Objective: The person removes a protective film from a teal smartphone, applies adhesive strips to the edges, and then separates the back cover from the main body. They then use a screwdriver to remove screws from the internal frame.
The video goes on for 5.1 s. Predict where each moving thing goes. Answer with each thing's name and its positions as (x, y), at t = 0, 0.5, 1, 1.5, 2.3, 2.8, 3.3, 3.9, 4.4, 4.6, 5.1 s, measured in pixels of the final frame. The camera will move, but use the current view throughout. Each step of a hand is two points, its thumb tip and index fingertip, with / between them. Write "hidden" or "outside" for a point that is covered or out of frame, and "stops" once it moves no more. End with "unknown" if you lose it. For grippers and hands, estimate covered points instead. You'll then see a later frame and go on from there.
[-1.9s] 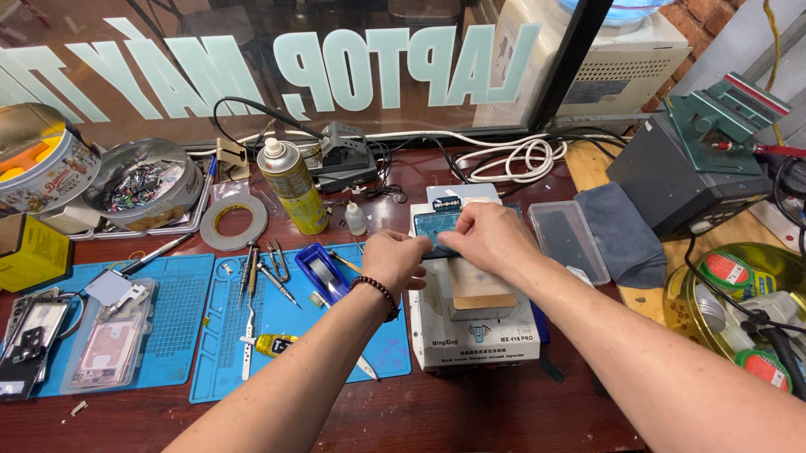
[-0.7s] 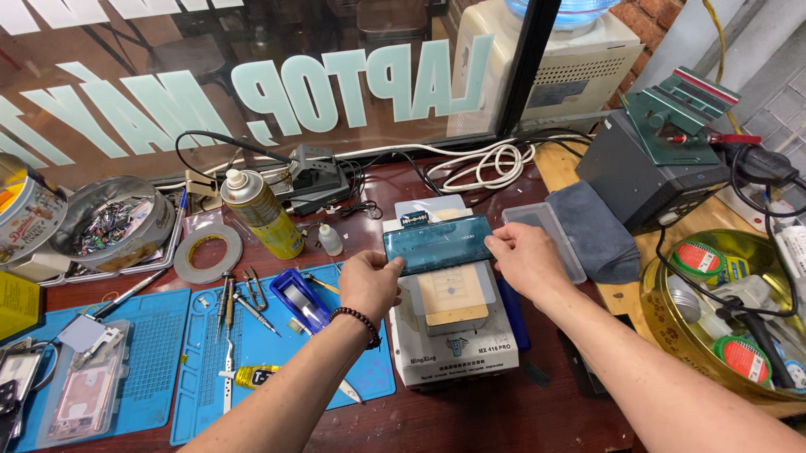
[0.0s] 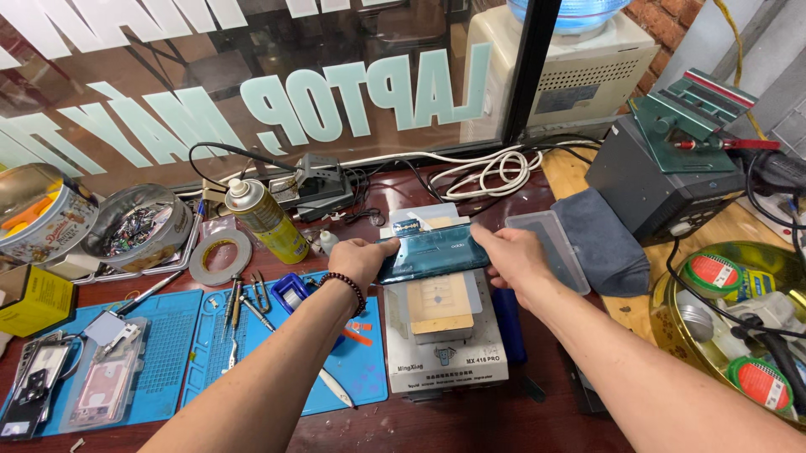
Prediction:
teal smartphone: (432, 253) (426, 256) (410, 265) (400, 266) (386, 263) (378, 269) (378, 269) (408, 263) (406, 266) (406, 266) (375, 269)
razor blade: (405, 228) (404, 229) (390, 237) (387, 233) (378, 232) (377, 238) (382, 235) stops
small translucent dropper bottle: (327, 243) (327, 243) (327, 243) (327, 243) (327, 243) (311, 255) (350, 200) (415, 222) (424, 226) (424, 227) (363, 221)
left hand: (398, 241)/(384, 256) (385, 237)/(388, 261) (400, 254)/(388, 268) (390, 264)/(378, 267) (381, 253)/(374, 260) (323, 261)/(312, 250) (354, 184)/(357, 197) (368, 259)/(349, 244) (372, 272)/(361, 267) (372, 273)/(360, 265) (352, 217)/(362, 223)
right hand: (473, 234)/(479, 256) (480, 229)/(486, 256) (460, 234)/(465, 256) (459, 239)/(464, 260) (401, 228)/(399, 210) (425, 238)/(426, 226) (346, 224)/(355, 187) (412, 233)/(409, 215) (419, 236)/(416, 224) (421, 238)/(418, 226) (363, 235)/(365, 209)

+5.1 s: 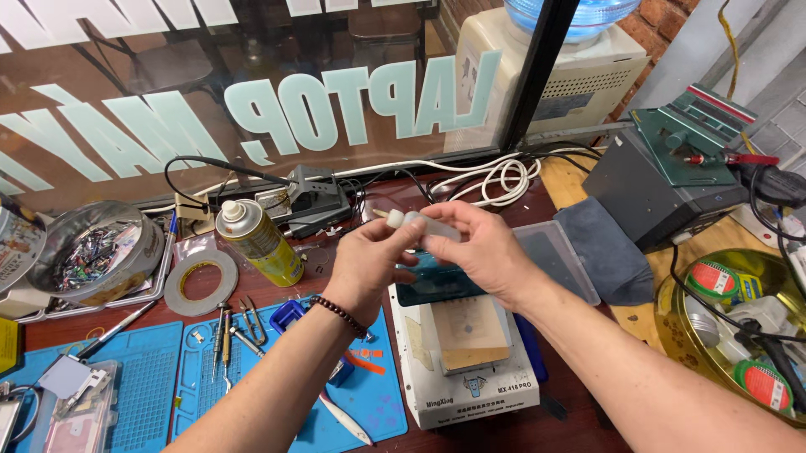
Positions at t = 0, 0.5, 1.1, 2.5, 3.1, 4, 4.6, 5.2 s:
teal smartphone: (440, 281) (440, 281) (440, 281) (457, 250) (450, 237) (439, 226) (445, 249) (445, 256)
razor blade: (426, 243) (425, 247) (425, 247) (456, 206) (480, 212) (450, 185) (464, 212) (466, 223)
small translucent dropper bottle: (426, 228) (332, 261) stops
thin white plastic pry strip: (462, 242) (462, 242) (446, 242) (495, 231) (481, 254) (487, 251) (483, 259) (475, 247)
left hand: (418, 224)/(421, 230) (336, 259)/(327, 256) (385, 261)/(381, 269) (415, 220)/(392, 211) (452, 247)/(438, 234) (439, 210)/(436, 213) (452, 237)/(441, 245) (449, 246)/(443, 251)
right hand: (431, 243)/(424, 215) (472, 234)/(469, 224) (436, 232)/(430, 226) (481, 237)/(476, 230) (480, 260)/(477, 260) (489, 249)/(488, 252) (475, 259)/(473, 265) (468, 251)/(466, 256)

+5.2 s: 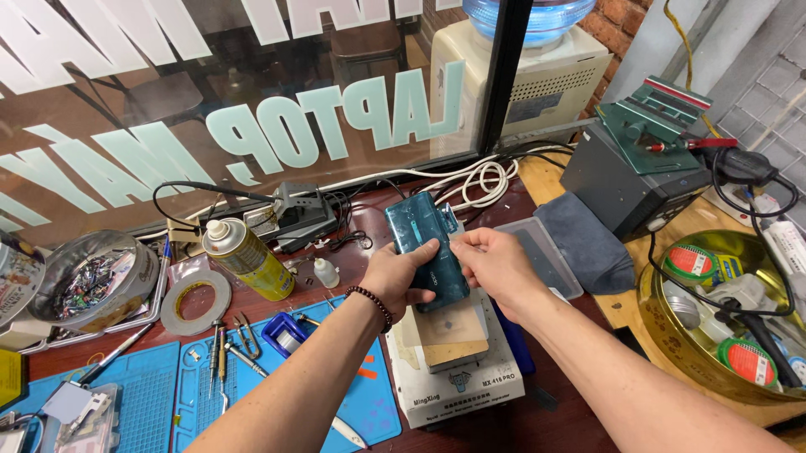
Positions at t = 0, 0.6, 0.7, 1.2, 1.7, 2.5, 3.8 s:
razor blade: (448, 219) (487, 201) (486, 219) hidden hidden hidden hidden
thin white plastic pry strip: (458, 242) (462, 269) (459, 265) (465, 268) (455, 255) (459, 233) (463, 209)
left hand: (433, 242)/(429, 248) (430, 253)/(428, 261) (427, 252)/(425, 260) (429, 243)/(428, 260) (431, 237)/(429, 256) (443, 247)/(433, 265) (448, 247)/(436, 266)
right hand: (452, 246)/(452, 251) (481, 213)/(479, 219) (491, 224)/(492, 228) (474, 237)/(484, 255) (452, 252)/(454, 261) (457, 226)/(460, 239) (460, 211)/(461, 218)

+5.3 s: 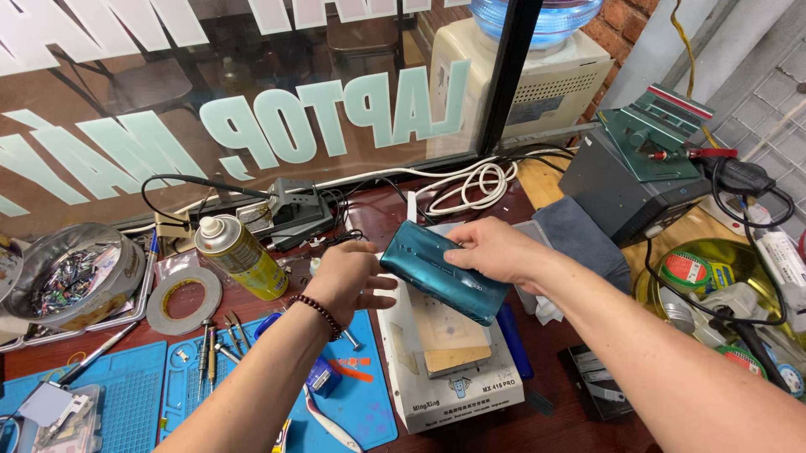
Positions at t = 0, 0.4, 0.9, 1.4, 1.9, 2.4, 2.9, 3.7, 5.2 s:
teal smartphone: (445, 272) (435, 280) (436, 287) (440, 285) (439, 281) (439, 282) (437, 286) (431, 290) (438, 289)
small translucent dropper bottle: (316, 266) (320, 269) (369, 208) (448, 224) (448, 221) (447, 221) (423, 220) (328, 277) (348, 244)
thin white plastic pry strip: (412, 208) (410, 222) (405, 230) (407, 230) (403, 220) (402, 221) (405, 229) (405, 232) (439, 220)
left hand: (381, 261)/(385, 252) (328, 275)/(307, 260) (364, 199)/(362, 211) (407, 270)/(402, 270) (400, 272)/(401, 264) (400, 273)/(402, 264) (395, 259)/(369, 257) (337, 272)/(326, 288) (354, 264)/(337, 250)
right hand: (450, 258)/(437, 249) (444, 270)/(444, 250) (413, 234)/(417, 196) (446, 233)/(450, 216) (441, 227)/(444, 213) (442, 227)/(443, 213) (435, 214)/(432, 219) (441, 298)/(458, 269) (438, 288)/(431, 285)

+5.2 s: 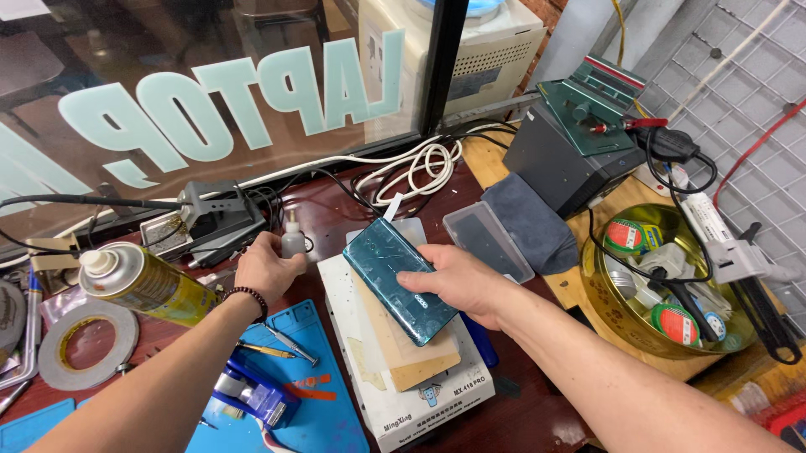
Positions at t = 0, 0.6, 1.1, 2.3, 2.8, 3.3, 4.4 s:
teal smartphone: (401, 281) (403, 256) (378, 261) (349, 286) stops
small translucent dropper bottle: (293, 240) (323, 258) (314, 257) stops
thin white plastic pry strip: (393, 208) (410, 184) hidden hidden hidden hidden hidden
left hand: (303, 261)/(281, 248) (327, 270)/(300, 238) (404, 241)/(376, 226) (381, 267)/(383, 251) (386, 274)/(391, 259) (387, 275)/(389, 265) (427, 270)/(395, 254)
right hand: (400, 280)/(392, 277) (403, 254)/(398, 254) (367, 287)/(380, 273) (411, 249)/(404, 241) (411, 242)/(403, 239) (415, 246)/(406, 239) (420, 247)/(413, 242)

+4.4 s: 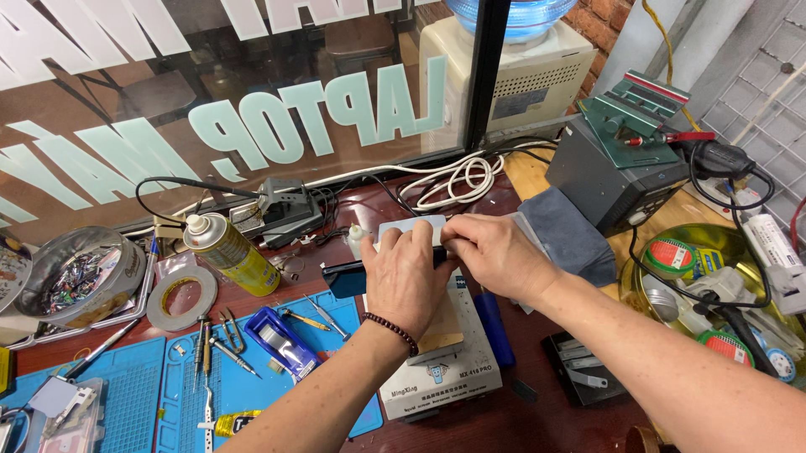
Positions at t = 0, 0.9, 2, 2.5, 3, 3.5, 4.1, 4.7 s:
teal smartphone: (384, 271) (384, 270) (383, 270) (384, 270) (384, 270) (383, 275) (420, 274) (408, 268)
left hand: (457, 263)/(429, 245) (448, 262)/(426, 247) (447, 258)/(425, 247) (444, 266)/(426, 245) (443, 278)/(428, 254) (431, 287)/(421, 266) (407, 293)/(416, 281) (413, 237)/(414, 239)
right hand: (451, 240)/(445, 236) (452, 234)/(450, 235) (449, 240)/(447, 237) (450, 242)/(448, 240) (456, 286)/(453, 282) (453, 259)/(460, 247) (432, 261)/(428, 274) (422, 231)/(404, 237)

